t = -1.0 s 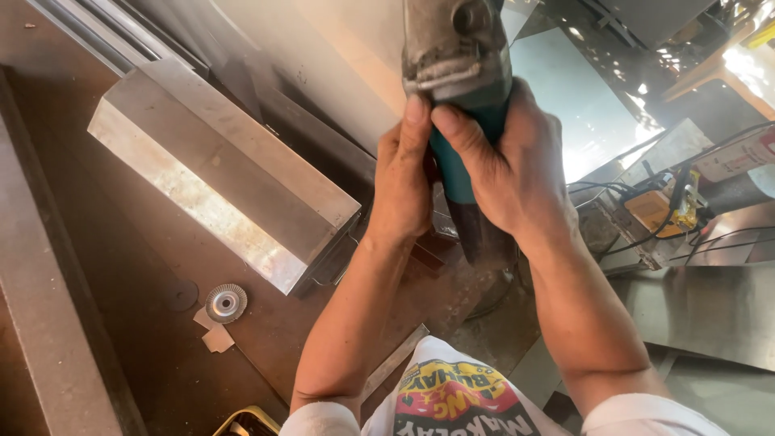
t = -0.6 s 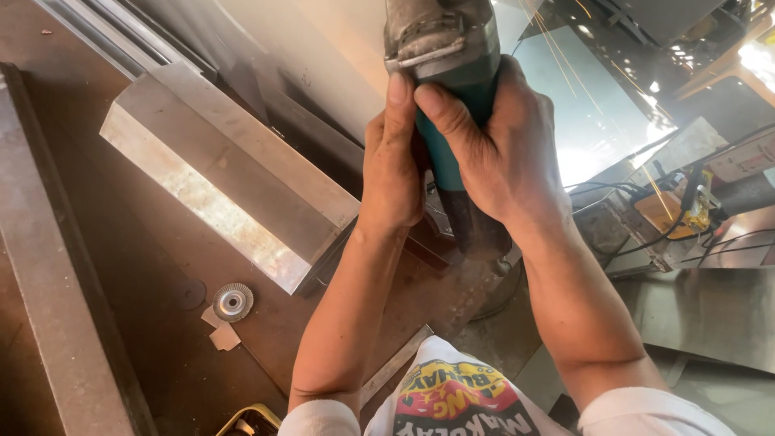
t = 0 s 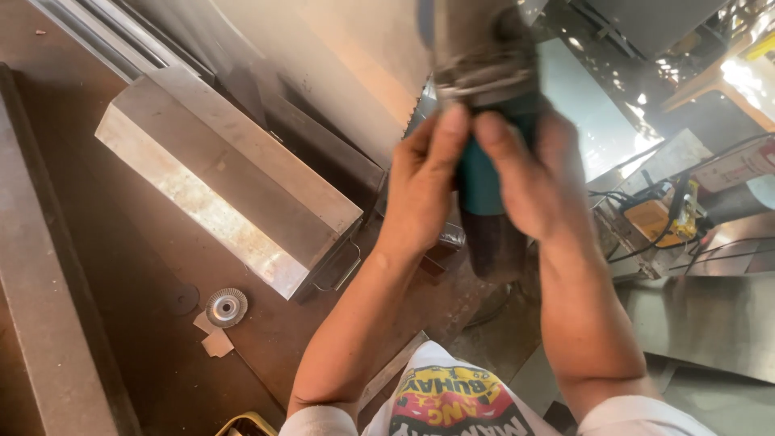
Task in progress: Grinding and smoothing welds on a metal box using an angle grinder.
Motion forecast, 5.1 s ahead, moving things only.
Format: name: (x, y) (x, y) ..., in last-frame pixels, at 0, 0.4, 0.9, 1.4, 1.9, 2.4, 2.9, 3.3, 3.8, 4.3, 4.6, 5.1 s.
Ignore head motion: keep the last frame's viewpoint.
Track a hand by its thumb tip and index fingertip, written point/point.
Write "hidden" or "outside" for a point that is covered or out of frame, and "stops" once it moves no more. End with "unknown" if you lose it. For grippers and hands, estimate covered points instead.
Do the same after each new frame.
teal angle grinder: (488, 115) (593, 81) (613, 68) (620, 72) (623, 75) (581, 102) (453, 129) (439, 122) (432, 116) (435, 106) (415, 111) (413, 93)
left hand: (452, 107)/(479, 111) (611, 69)/(597, 76) (598, 47)/(598, 62) (617, 31)/(604, 44) (615, 37)/(605, 49) (534, 108)/(553, 95) (388, 136)/(447, 113) (372, 135)/(439, 118) (374, 134)/(433, 122) (373, 125)/(430, 108) (357, 124)/(413, 105) (352, 119)/(413, 100)
right hand: (488, 121)/(479, 97) (662, 37)/(600, 56) (650, 25)/(635, 15) (660, 11)/outside (660, 15)/(639, 3) (576, 104)/(583, 81) (420, 156)/(478, 126) (407, 150)/(457, 121) (408, 144)/(453, 110) (408, 138)/(447, 107) (393, 140)/(437, 117) (392, 125)/(434, 105)

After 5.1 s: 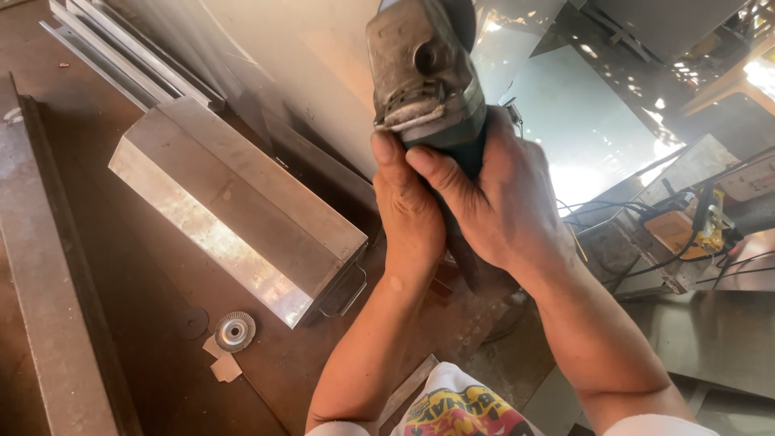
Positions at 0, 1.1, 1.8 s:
teal angle grinder: (438, 121) (503, 157) (560, 174)
left hand: (377, 148)/(438, 125) (463, 171)/(486, 165) (566, 206)/(528, 155)
right hand: (416, 156)/(459, 131) (491, 186)/(500, 149) (589, 212)/(542, 158)

